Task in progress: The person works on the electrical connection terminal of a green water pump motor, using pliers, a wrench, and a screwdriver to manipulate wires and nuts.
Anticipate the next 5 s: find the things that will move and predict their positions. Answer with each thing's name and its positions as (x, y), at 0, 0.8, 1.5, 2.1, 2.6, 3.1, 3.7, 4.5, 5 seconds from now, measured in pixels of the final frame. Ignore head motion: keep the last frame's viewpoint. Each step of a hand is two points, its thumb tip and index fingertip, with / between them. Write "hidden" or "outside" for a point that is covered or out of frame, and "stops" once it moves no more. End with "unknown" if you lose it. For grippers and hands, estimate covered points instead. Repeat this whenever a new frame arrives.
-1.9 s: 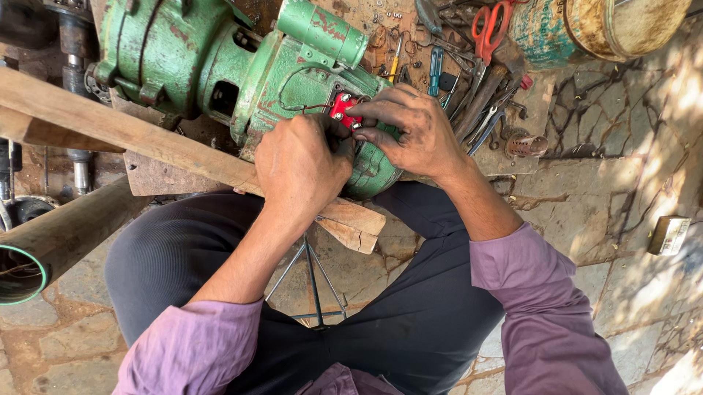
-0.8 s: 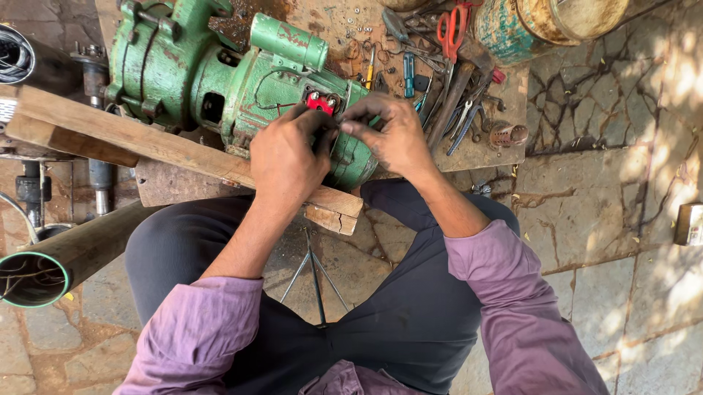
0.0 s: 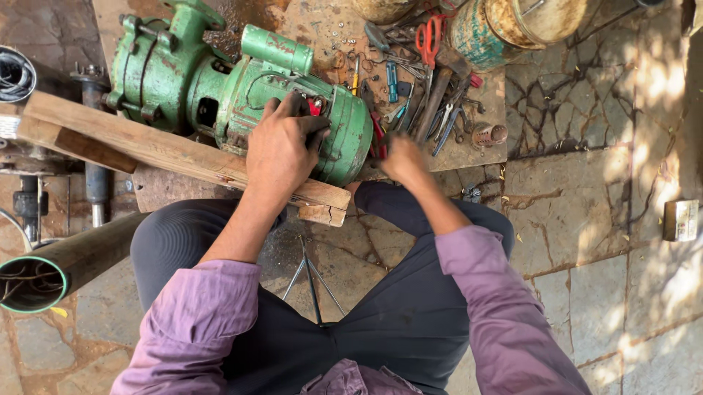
red-handled pliers: (378, 132) (395, 137) (353, 167) (357, 160) (362, 152) (367, 152) (382, 150) (401, 147) (378, 152)
left hand: (322, 136)/(323, 123) (331, 125)/(326, 119) (335, 125)/(329, 113) (332, 126)/(328, 115) (331, 127)/(329, 118) (346, 149)/(318, 125) (358, 141)/(324, 125) (315, 149)/(328, 138) (309, 136)/(304, 127)
right hand: (382, 156)/(389, 133) (404, 179)/(401, 167) (391, 193)/(372, 170) (381, 184)/(373, 169) (377, 180)/(375, 165) (378, 179)/(371, 166) (389, 188)/(365, 175) (390, 171)/(390, 162) (375, 146)/(393, 137)

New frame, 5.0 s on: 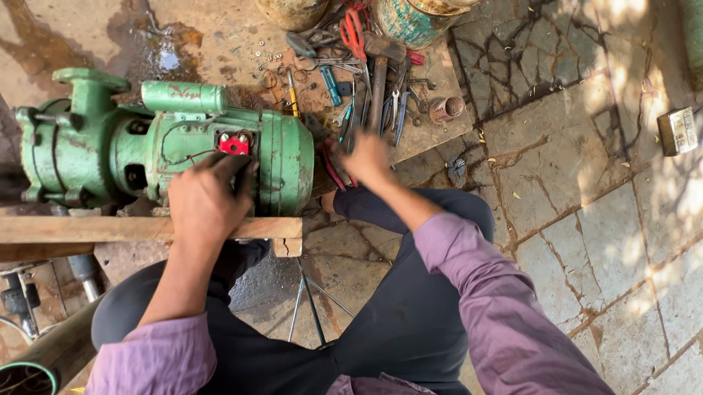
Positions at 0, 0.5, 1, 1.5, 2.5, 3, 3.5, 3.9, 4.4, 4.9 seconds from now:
orange-handled scissors: (359, 50) (373, 30) (383, 295) (308, 245) (302, 111) (281, 112) (283, 117) (282, 110) (260, 105) (326, 43)
left hand: (251, 168)/(244, 161) (249, 170)/(236, 152) (388, 265)/(380, 259) (353, 233)/(331, 220) (235, 153)/(219, 164) (217, 153)/(206, 146) (258, 149)/(257, 142) (257, 145)/(251, 137) (249, 156)/(253, 141) (258, 151)/(248, 146)
right hand: (339, 150)/(355, 136) (379, 62)/(384, 63) (460, 225)/(428, 197) (336, 163)/(334, 151) (281, 138)/(273, 122) (268, 145)/(258, 127) (271, 138)/(266, 121) (279, 148)/(264, 118) (281, 148)/(264, 135) (340, 129)/(330, 110)

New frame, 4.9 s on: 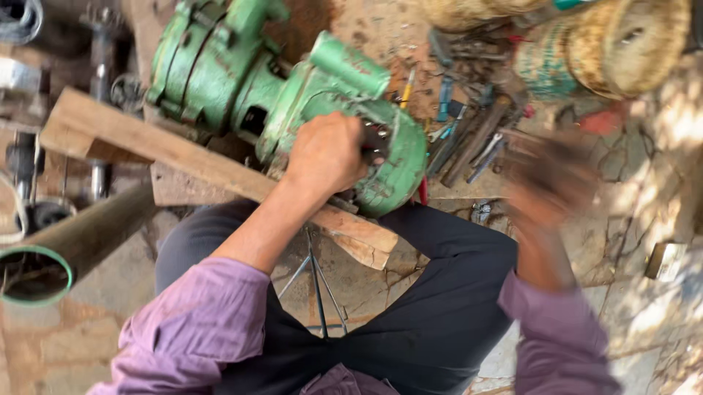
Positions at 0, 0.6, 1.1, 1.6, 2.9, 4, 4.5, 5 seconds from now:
orange-handled scissors: (577, 137) (441, 107) (493, 131) (453, 176) (420, 102) (452, 191) (445, 184) (525, 134)
left hand: (374, 157)/(364, 146) (359, 161)/(370, 149) (375, 163)/(363, 144) (374, 161)/(369, 150) (355, 156)/(351, 145) (376, 158)/(374, 147) (381, 162)/(380, 145) (377, 161)/(374, 145)
right hand: (462, 173)/(460, 150) (399, 170)/(372, 161) (434, 186)/(423, 162) (392, 180)/(403, 143) (407, 170)/(387, 165) (393, 171)/(411, 145) (391, 162)/(393, 145) (460, 165)/(455, 138)

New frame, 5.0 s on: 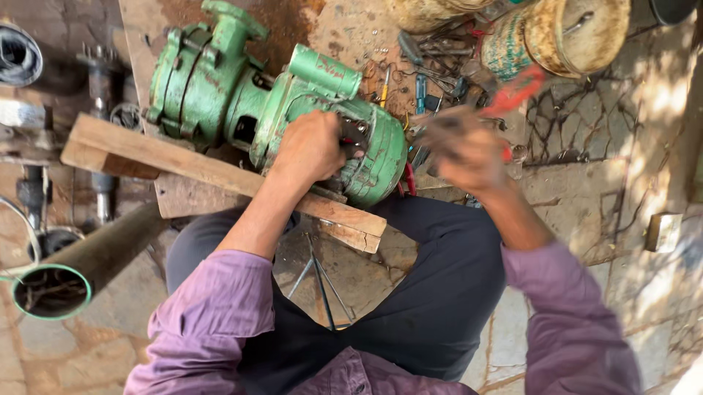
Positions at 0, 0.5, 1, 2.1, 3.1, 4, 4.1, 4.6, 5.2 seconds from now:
orange-handled scissors: (483, 115) (398, 98) (382, 103) (417, 162) (398, 94) (448, 173) (431, 175) (422, 172) (468, 126)
left hand: (358, 153)/(354, 140) (344, 157)/(349, 141) (336, 155)/(347, 143) (358, 151)/(362, 138) (344, 149)/(349, 136) (358, 150)/(359, 140) (358, 149)/(361, 141) (365, 148)/(357, 137) (354, 151)/(360, 142)
right hand: (432, 150)/(423, 125) (382, 158)/(354, 156) (386, 164)/(369, 160) (371, 152)/(373, 136) (385, 154)/(364, 147) (426, 153)/(429, 139) (405, 152)/(412, 136) (374, 156)/(382, 138) (427, 150)/(423, 134)

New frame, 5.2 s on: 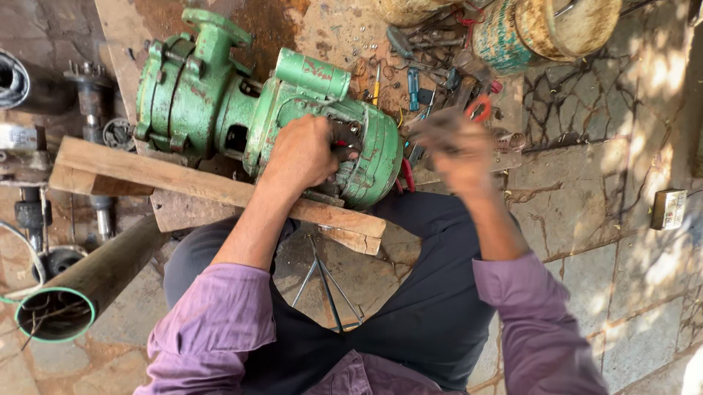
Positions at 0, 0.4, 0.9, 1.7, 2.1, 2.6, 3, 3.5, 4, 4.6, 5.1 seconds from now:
orange-handled scissors: (461, 123) (419, 119) (486, 88) (433, 105) stops
left hand: (346, 157)/(351, 146) (344, 154)/(352, 141) (350, 155)/(349, 144) (336, 164)/(326, 155) (361, 161)/(350, 156) (359, 154)/(356, 144) (353, 156)/(349, 150) stops
right hand: (421, 150)/(416, 134) (376, 163)/(354, 154) (461, 91)/(469, 76) (372, 165)/(370, 147) (370, 155)/(372, 147) (384, 144)/(387, 126) (417, 122)/(421, 109) (369, 148)/(373, 144) (371, 146)/(374, 145) stops

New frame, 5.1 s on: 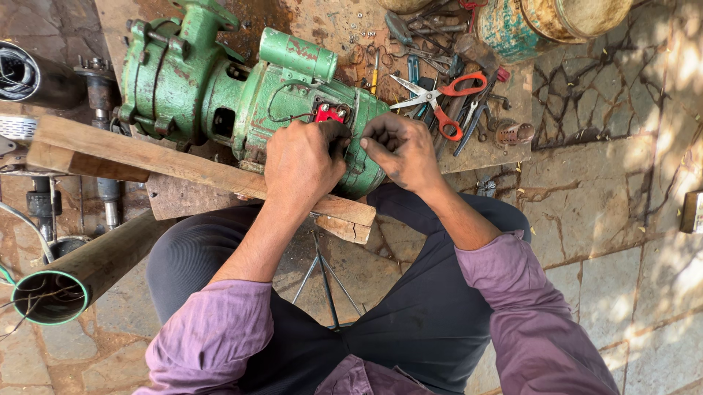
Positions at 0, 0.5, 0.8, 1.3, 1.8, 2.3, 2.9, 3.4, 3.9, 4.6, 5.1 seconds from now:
left hand: (345, 143)/(337, 139) (340, 143)/(339, 138) (341, 144)/(340, 136) (336, 149)/(342, 138) (337, 150)/(345, 141) (339, 148)/(340, 142) (331, 147)/(333, 143) (327, 151)/(332, 145) (338, 142)/(337, 135) (332, 141)/(314, 141) (336, 142)/(320, 142)
right hand: (365, 142)/(367, 137) (356, 144)/(362, 136) (365, 151)/(371, 141) (362, 150)/(366, 146) (381, 146)/(361, 139) (382, 155)/(369, 148) (372, 146)/(361, 131) (371, 136)/(375, 138) (353, 145)/(351, 129) (347, 148)/(346, 138) (347, 147)/(345, 137)

